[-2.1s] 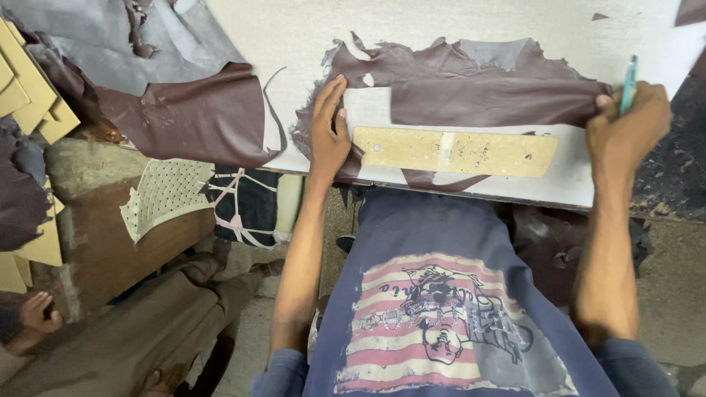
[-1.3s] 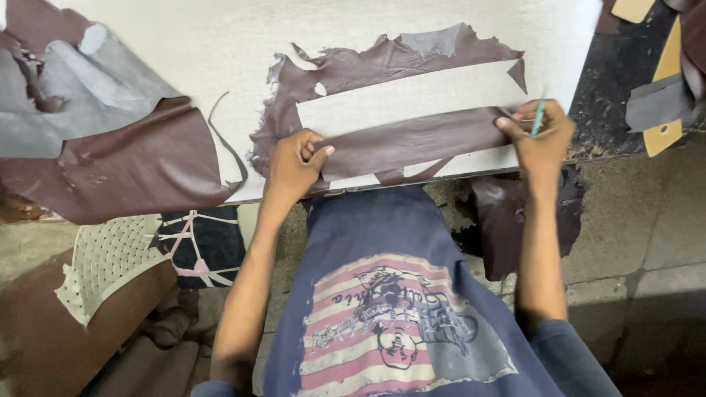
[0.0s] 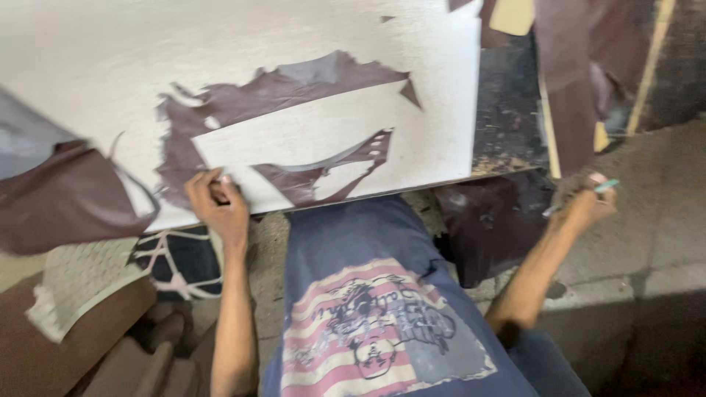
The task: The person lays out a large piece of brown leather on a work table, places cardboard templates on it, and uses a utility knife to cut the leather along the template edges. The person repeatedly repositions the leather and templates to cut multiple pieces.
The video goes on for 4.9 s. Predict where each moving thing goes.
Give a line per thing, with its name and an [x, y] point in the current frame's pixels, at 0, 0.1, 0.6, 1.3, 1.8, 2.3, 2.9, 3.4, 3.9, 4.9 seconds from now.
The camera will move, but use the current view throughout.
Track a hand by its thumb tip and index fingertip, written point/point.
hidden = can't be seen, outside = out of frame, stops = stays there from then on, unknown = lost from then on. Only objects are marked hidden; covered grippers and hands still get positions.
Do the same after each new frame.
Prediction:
teal utility knife: [604, 186] [637, 172] [159, 123] [280, 97] [380, 166] [411, 201] [302, 62] [218, 62] [142, 109] [297, 66]
ragged brown leather offcut: [243, 99] [260, 96] [208, 98] [170, 144] [200, 149] [237, 111] [236, 126] [216, 255] hidden hidden
ragged brown and grey leather scrap: hidden hidden hidden [282, 72] [384, 135] hidden hidden hidden hidden hidden
small leather scrap with holes: [322, 176] [322, 176] [322, 176] [322, 176] [391, 188] hidden hidden hidden hidden hidden
large irregular brown leather piece: [55, 176] [55, 176] [55, 176] [55, 176] [55, 176] [55, 176] [55, 176] [55, 176] [60, 146] [154, 105]
left hand: [226, 176]/[220, 169] [212, 173]/[208, 167] [159, 141]/[134, 146] [158, 132]/[141, 132] [201, 115]/[191, 117] [170, 141]/[145, 132] [169, 158]/[165, 157] [178, 279]/[179, 258] outside [86, 116]/[49, 100]
right hand: [596, 171]/[598, 173] [605, 161]/[606, 161] [196, 146]/[160, 110] [310, 134]/[289, 97] [398, 195]/[404, 184] [413, 190]/[421, 186] [284, 96]/[307, 80] [213, 88]/[224, 86] [140, 125]/[154, 121] [262, 62]/[287, 50]

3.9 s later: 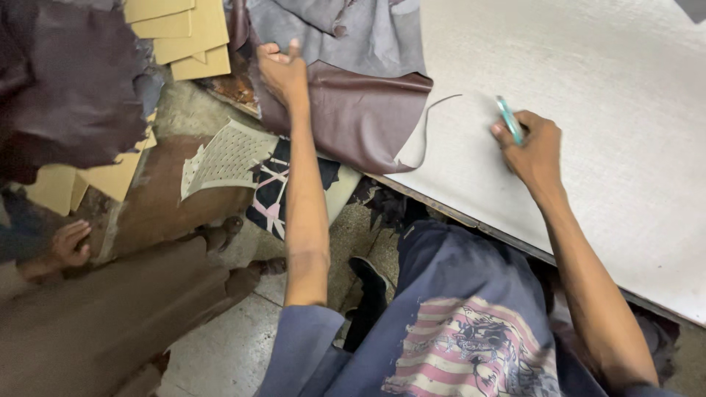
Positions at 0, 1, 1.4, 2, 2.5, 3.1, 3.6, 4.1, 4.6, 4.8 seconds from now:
teal utility knife: [510, 120] [678, 189] [643, 262] [671, 259] [690, 280] [650, 294] outside outside outside outside
large irregular brown leather piece: [347, 72] [474, 108] [485, 120] [487, 137] [503, 151] [489, 141] [499, 148] [506, 138] [511, 146] [509, 145]
left hand: [292, 44]/[277, 50] [459, 92]/[454, 64] [464, 85]/[450, 85] [570, 171]/[584, 162] [637, 211]/[645, 172] [657, 152]/[656, 133] [673, 280]/outside [596, 177]/[595, 141] [674, 238]/[704, 212] [663, 239]/[692, 221]
right hand: [494, 129]/[502, 132] [646, 163]/[675, 170] [623, 257]/[632, 255] [643, 245]/[652, 264] [689, 260]/[685, 280] [630, 290]/[646, 305] [692, 303]/[687, 305] outside outside outside

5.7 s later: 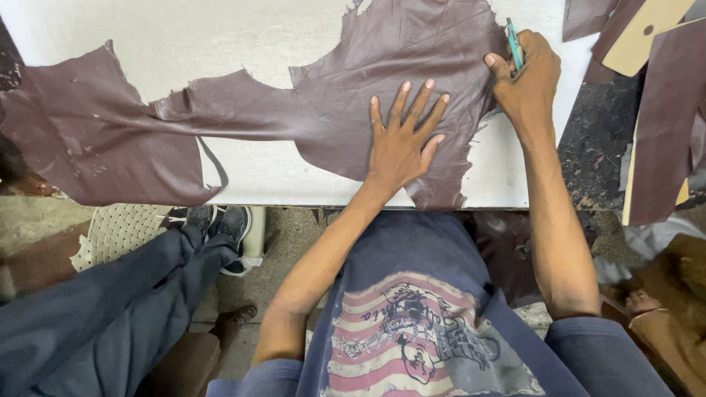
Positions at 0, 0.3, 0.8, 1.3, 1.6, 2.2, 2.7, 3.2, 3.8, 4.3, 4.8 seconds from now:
teal utility knife: [514, 45] [518, 47] [518, 46] [532, 45] [545, 40] [548, 28] [549, 25] [558, 18] [538, 98] [539, 141] [551, 134]
large irregular brown leather piece: [289, 112] [288, 116] [293, 114] [291, 111] [294, 116] [270, 103] [279, 100] [292, 103] [319, 62] stops
left hand: [441, 137]/[443, 98] [438, 125]/[446, 95] [443, 121]/[446, 127] [392, 57]/[391, 16] [488, 111]/[491, 61] [338, 147]/[291, 112] [336, 151]/[291, 118] [313, 146]/[301, 121] [309, 142]/[292, 118] [308, 136]/[296, 114] [314, 129]/[303, 107]
right hand: [492, 60]/[517, 63] [495, 61]/[520, 66] [494, 59]/[521, 68] [497, 60]/[515, 67] [499, 57]/[508, 60] [501, 54]/[518, 47] [499, 49]/[516, 45] [506, 45]/[525, 37] [553, 85]/[510, 61] [586, 193]/[494, 95] [545, 168]/[503, 91]

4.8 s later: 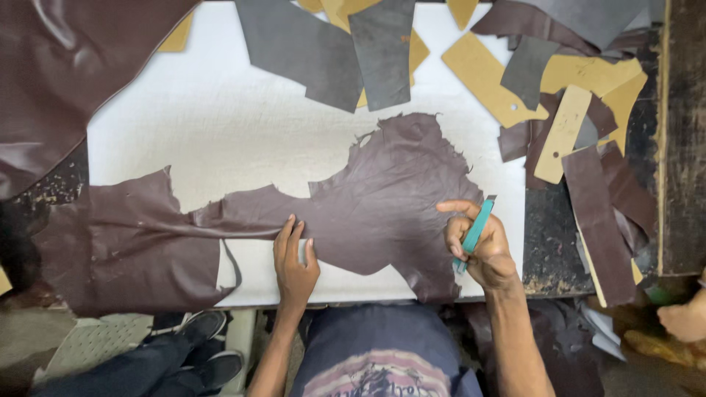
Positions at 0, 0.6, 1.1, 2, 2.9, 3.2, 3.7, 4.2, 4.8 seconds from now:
teal utility knife: [475, 232] [451, 220] [439, 225] [451, 223] [429, 107] [425, 106] [456, 129] [438, 181] [415, 243]
left hand: [308, 243]/[301, 226] [302, 223]/[296, 207] [310, 226]/[306, 212] [321, 221]/[317, 209] [328, 230]/[326, 217] [323, 225]/[320, 211] [332, 217]/[328, 206] unknown
right hand: [476, 251]/[442, 209] [421, 240]/[418, 228] [413, 240]/[411, 231] [425, 243]/[423, 231] [394, 136]/[441, 43] [382, 135]/[429, 40] [420, 152]/[423, 124] [410, 197]/[414, 193] [395, 256]/[411, 252]

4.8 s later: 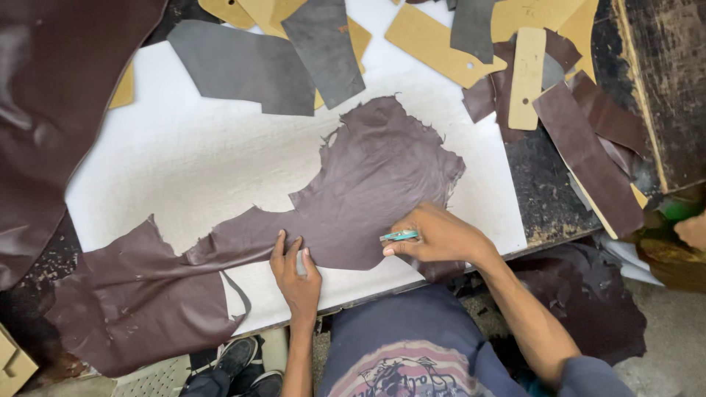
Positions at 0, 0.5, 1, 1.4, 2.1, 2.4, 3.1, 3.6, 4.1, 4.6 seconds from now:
teal utility knife: [400, 236] [426, 211] [582, 11] [577, 7] hidden hidden [453, 199] [427, 301] [395, 220] [406, 237]
wide rounded cardboard template: [532, 15] [532, 15] [532, 15] [525, 35] [503, 41] [478, 89] [390, 267] [328, 288] [311, 231] [323, 236]
short narrow cardboard template: [527, 78] [527, 78] [527, 78] [518, 102] [518, 99] [511, 117] stops
left hand: [304, 250]/[299, 238] [300, 237]/[295, 225] [297, 256]/[291, 245] [292, 272]/[285, 260] [293, 274]/[285, 264] [291, 271]/[284, 261] [331, 256]/[313, 221] [307, 320]/[307, 310] [283, 282]/[278, 269] [285, 281]/[285, 272]
right hand: [383, 255]/[400, 246] [410, 220]/[426, 222] [540, 36]/[563, 20] [533, 42]/[563, 13] [516, 41]/[531, 31] [504, 55]/[515, 52] [413, 200]/[413, 206] [407, 277]/[394, 295] [367, 234]/[376, 229] [375, 243]/[387, 231]

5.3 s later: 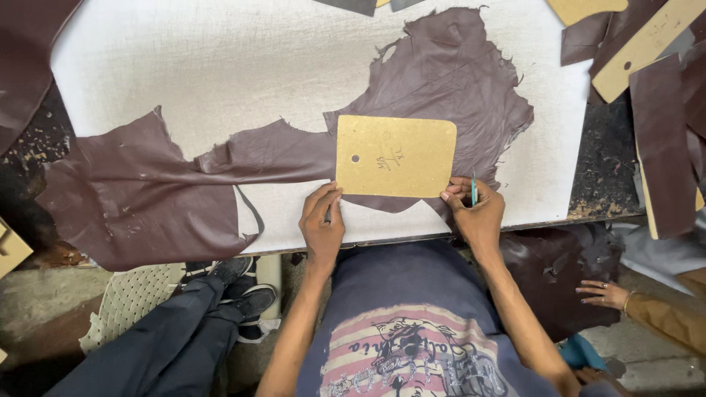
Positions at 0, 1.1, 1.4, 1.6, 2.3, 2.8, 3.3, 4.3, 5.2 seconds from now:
teal utility knife: [474, 192] [473, 171] [479, 159] [479, 159] [487, 177] [487, 177] [487, 177] [465, 156] [463, 188]
wide rounded cardboard template: [395, 157] [408, 140] [412, 141] [377, 145] [371, 138] [376, 147] [397, 139] [390, 152] [389, 152]
left hand: [333, 198]/[336, 189] [341, 188]/[347, 180] [336, 192]/[341, 185] [330, 189]/[332, 183] [321, 188]/[322, 181] [332, 181]/[335, 173] [344, 180]/[348, 172] [329, 197]/[332, 186] [328, 197]/[331, 187]
right hand: [439, 196]/[445, 182] [479, 173]/[489, 168] [493, 171]/[503, 160] [493, 177]/[510, 161] [533, 291]/[555, 307] [570, 265]/[570, 266] [584, 202]/[588, 203] [466, 169]/[477, 166] [440, 191]/[447, 178]

